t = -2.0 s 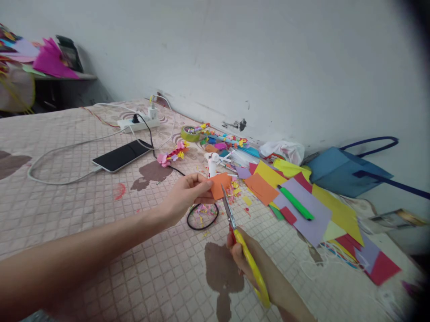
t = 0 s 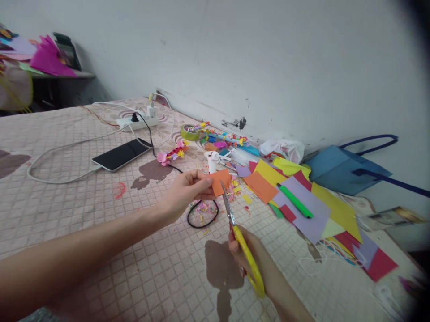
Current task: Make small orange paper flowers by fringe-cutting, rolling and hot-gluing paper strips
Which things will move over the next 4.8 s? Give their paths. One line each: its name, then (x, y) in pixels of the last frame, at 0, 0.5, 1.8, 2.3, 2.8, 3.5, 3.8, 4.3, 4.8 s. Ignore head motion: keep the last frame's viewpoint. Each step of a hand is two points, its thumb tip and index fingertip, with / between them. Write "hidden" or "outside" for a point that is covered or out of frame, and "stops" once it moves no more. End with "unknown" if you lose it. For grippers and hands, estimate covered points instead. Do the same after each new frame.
scissors with yellow and red handles: (237, 235) (240, 225) (241, 229) (241, 231) stops
left hand: (216, 181)/(208, 184) (222, 174)/(213, 177) (223, 177)/(217, 180) stops
right hand: (224, 238)/(231, 248) (238, 224)/(227, 233) (234, 229)/(233, 240) (235, 233)/(227, 237) (234, 232)/(232, 242) (235, 234)/(227, 238) (235, 234)/(228, 240) (235, 233)/(228, 240) (234, 234)/(230, 245)

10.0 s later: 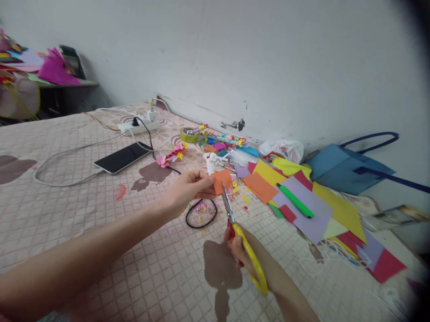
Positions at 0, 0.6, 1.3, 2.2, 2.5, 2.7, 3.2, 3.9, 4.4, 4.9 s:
right hand: (232, 235)/(228, 246) (226, 233)/(231, 244) (231, 236)/(227, 246) (226, 234)/(229, 246) (229, 238)/(227, 247) (228, 237)/(227, 245) (222, 235)/(229, 247) (228, 236)/(227, 244) (224, 234)/(230, 245) (228, 237)/(224, 244)

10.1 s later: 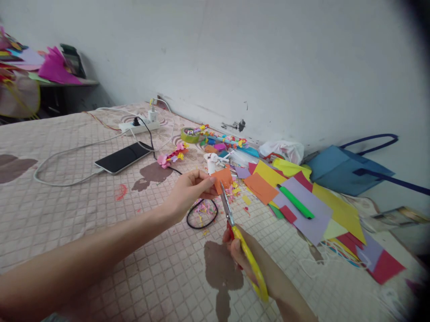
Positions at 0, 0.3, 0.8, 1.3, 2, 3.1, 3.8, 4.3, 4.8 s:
small orange paper piece: (222, 180) (223, 178) (223, 180) (222, 182) (224, 183) (237, 230) (238, 231) (237, 209) (233, 211)
scissors with yellow and red handles: (237, 236) (238, 235) (240, 235) (240, 235) (265, 242) (264, 221) (266, 221) (275, 224) (274, 225)
left hand: (218, 179)/(213, 185) (218, 179)/(213, 184) (219, 179)/(215, 183) (219, 179)/(214, 185) (218, 180)/(211, 182) (236, 221)/(229, 229) (236, 224)/(228, 227) (229, 205)/(223, 207) (227, 202)/(221, 207)
right hand: (228, 237)/(228, 248) (222, 236)/(230, 249) (222, 236)/(233, 247) (223, 236)/(233, 245) (281, 252)/(247, 253) (245, 228)/(246, 223) (246, 223)/(248, 225) (287, 215)/(254, 224) (289, 216)/(255, 230)

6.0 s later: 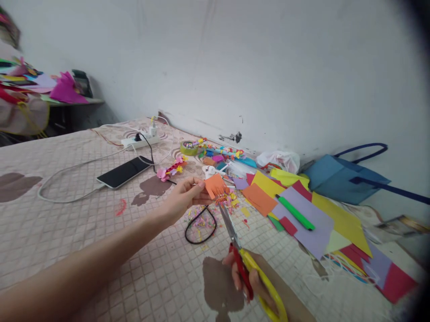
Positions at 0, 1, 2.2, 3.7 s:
small orange paper piece: (216, 186) (219, 194) stops
left hand: (208, 184)/(203, 188) (213, 190)/(208, 195) (215, 193)/(207, 197) (214, 194)/(208, 197)
right hand: (248, 265)/(227, 266) (235, 259)/(223, 260) (235, 254)/(223, 259) (228, 258)/(227, 268)

